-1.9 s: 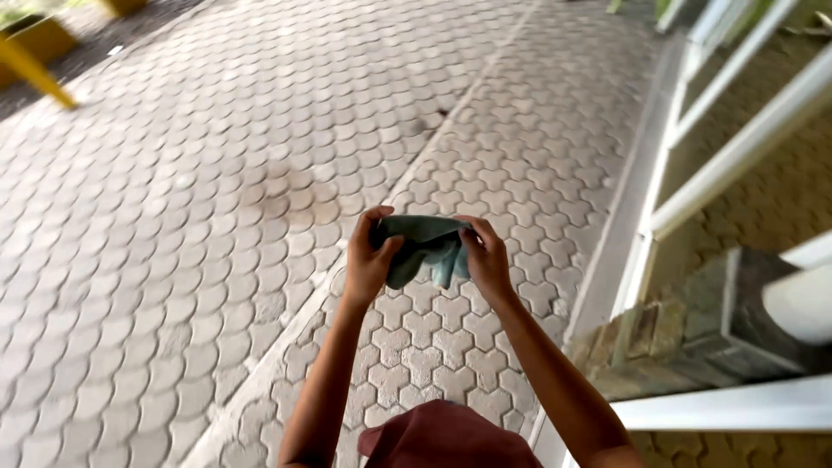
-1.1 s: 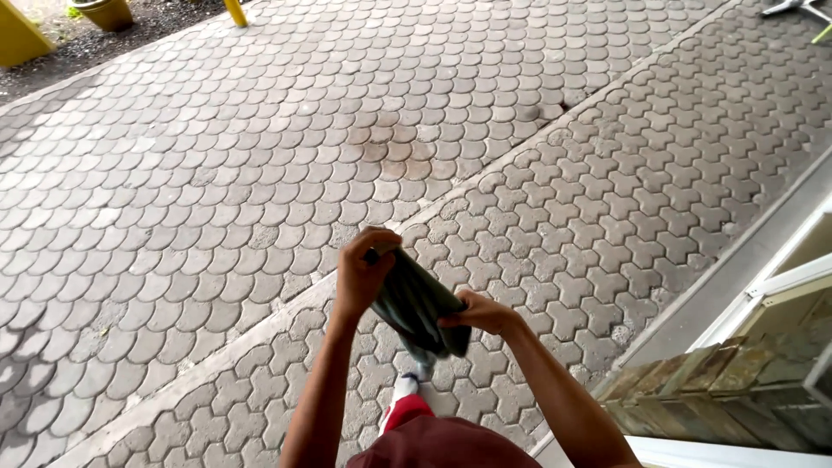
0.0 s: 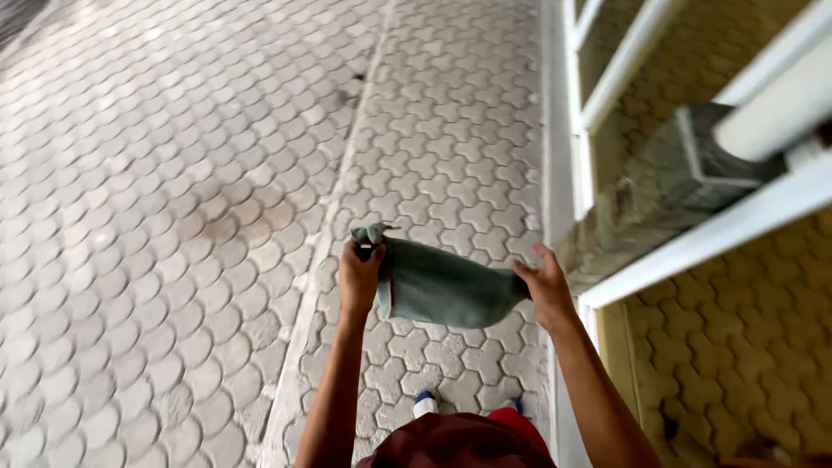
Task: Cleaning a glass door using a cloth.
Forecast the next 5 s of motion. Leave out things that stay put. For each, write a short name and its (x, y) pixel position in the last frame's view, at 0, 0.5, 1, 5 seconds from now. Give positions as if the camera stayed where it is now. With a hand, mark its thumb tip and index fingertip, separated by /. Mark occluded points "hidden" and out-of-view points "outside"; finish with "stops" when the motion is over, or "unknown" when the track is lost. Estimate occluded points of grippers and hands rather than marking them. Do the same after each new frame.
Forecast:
gray-green cleaning cloth: (442, 286) (585, 272) (731, 277) outside
left hand: (386, 245)/(368, 246) (522, 216)/(523, 208) (712, 244)/(708, 228) outside
right hand: (516, 261)/(532, 245) (663, 315)/(655, 295) outside outside

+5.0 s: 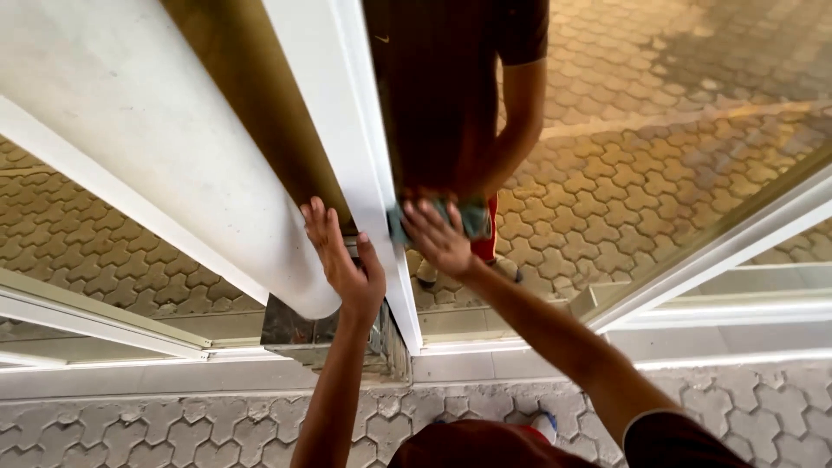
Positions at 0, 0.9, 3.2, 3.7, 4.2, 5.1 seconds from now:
gray-green cleaning cloth: (437, 221) (421, 157) (619, 159) (697, 197) (564, 175) (423, 290)
left hand: (358, 229)/(329, 205) (350, 241)/(325, 215) (488, 245)/(467, 211) (519, 261)/(498, 230) (452, 316)/(426, 299) (391, 365)/(384, 355)
right hand: (408, 235)/(399, 210) (387, 174)/(394, 148) (629, 165)/(662, 160) (657, 194)/(723, 197) (549, 198)/(557, 163) (415, 285)/(394, 290)

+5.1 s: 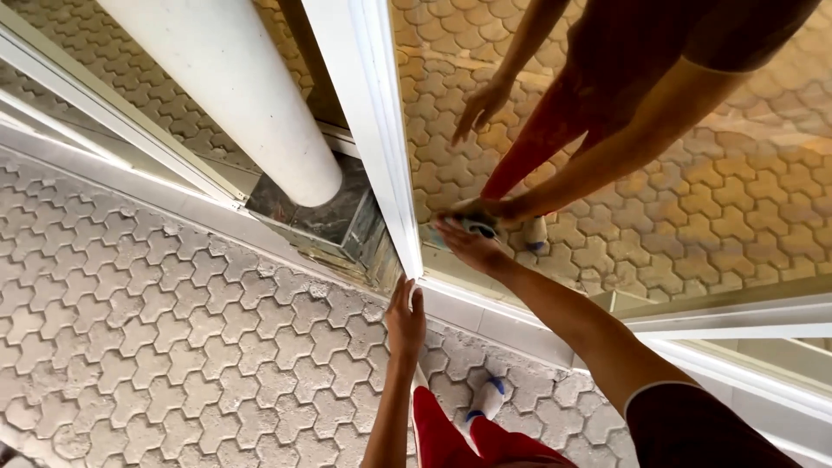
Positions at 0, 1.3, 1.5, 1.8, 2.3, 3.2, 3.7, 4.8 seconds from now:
gray-green cleaning cloth: (468, 230) (504, 40) (603, 140) (508, 231) (604, 205) (500, 266) (412, 353) (197, 341)
left hand: (416, 290)/(413, 280) (526, 68)/(480, 47) (591, 155)/(573, 132) (511, 235)/(531, 230) (603, 217)/(620, 212) (469, 269)/(495, 247) (399, 356)/(396, 349) (169, 319)/(155, 311)
right hand: (461, 224)/(439, 222) (680, 205)/(674, 189) (698, 207)/(688, 196) (666, 233)/(654, 228) (693, 211)/(683, 204) (585, 238)/(571, 232) (409, 362)/(404, 329) (203, 341)/(209, 320)

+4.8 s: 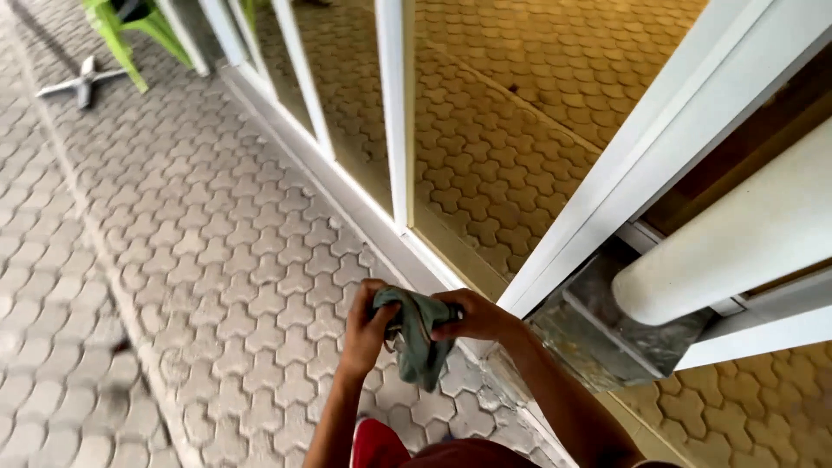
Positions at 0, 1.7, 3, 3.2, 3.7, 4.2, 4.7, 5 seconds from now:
gray-green cleaning cloth: (416, 331) (770, 211) outside outside outside (710, 170) (692, 155) (694, 156)
left hand: (397, 302)/(391, 290) (664, 141)/(699, 109) (676, 154)/(705, 123) (681, 150)/(710, 120) (676, 154)/(704, 136) (694, 141)/(729, 123) (694, 104)/(713, 107) (695, 116)/(717, 99)
right hand: (429, 336)/(432, 319) (749, 207)/(741, 192) outside (817, 143)/outside outside (716, 165)/(727, 158) (712, 145)/(715, 150) (714, 125)/(709, 137)

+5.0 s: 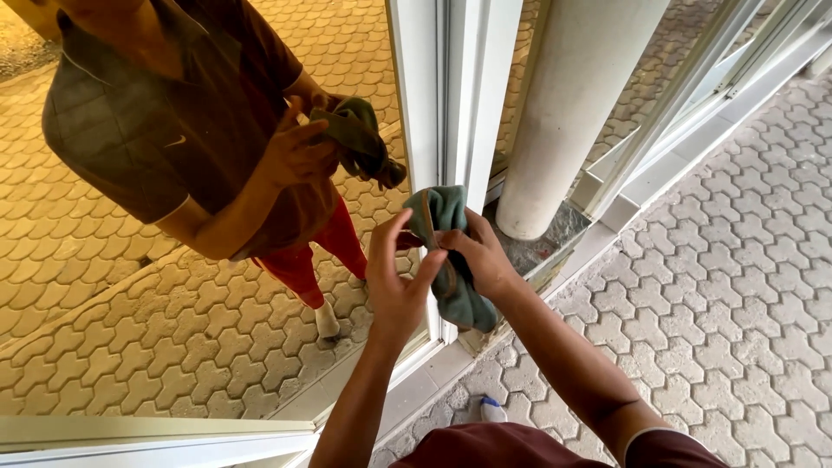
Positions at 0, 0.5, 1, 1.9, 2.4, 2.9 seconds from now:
gray-green cleaning cloth: (449, 254) (438, 256) (429, 268) (457, 61) (446, 199) (467, 211)
left hand: (423, 243)/(407, 214) (425, 233)/(424, 224) (393, 236)/(395, 243) (400, 246)/(384, 220) (395, 238)/(376, 207) (392, 232)/(359, 203)
right hand: (428, 227)/(433, 232) (406, 226)/(420, 234) (412, 248)/(418, 249) (398, 93)/(416, 91) (417, 216)/(421, 211) (444, 220)/(447, 220)

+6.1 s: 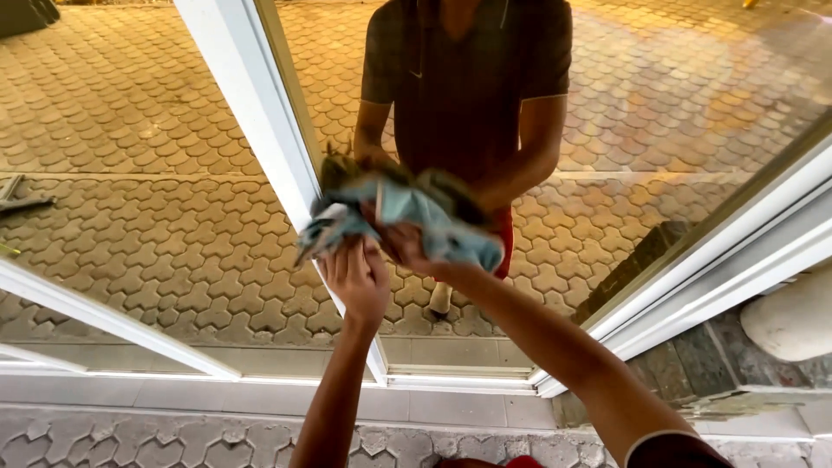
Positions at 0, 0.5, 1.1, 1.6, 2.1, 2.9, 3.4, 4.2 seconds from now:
gray-green cleaning cloth: (403, 224) (370, 131) (357, 173) (382, 273) (389, 269) (425, 250) (504, 265) (525, 219)
left hand: (369, 240)/(366, 228) (366, 269)/(355, 254) (342, 289)/(337, 276) (397, 290)/(375, 282) (360, 274)/(352, 258) (431, 259)/(420, 246) (505, 269)/(499, 255) (517, 226)/(521, 208)
right hand: (415, 219)/(399, 206) (392, 141)/(373, 129) (341, 188)/(323, 163) (399, 264)/(383, 239) (461, 288)/(454, 270) (526, 242)/(519, 231) (614, 221)/(592, 231) (734, 193)/(774, 158)

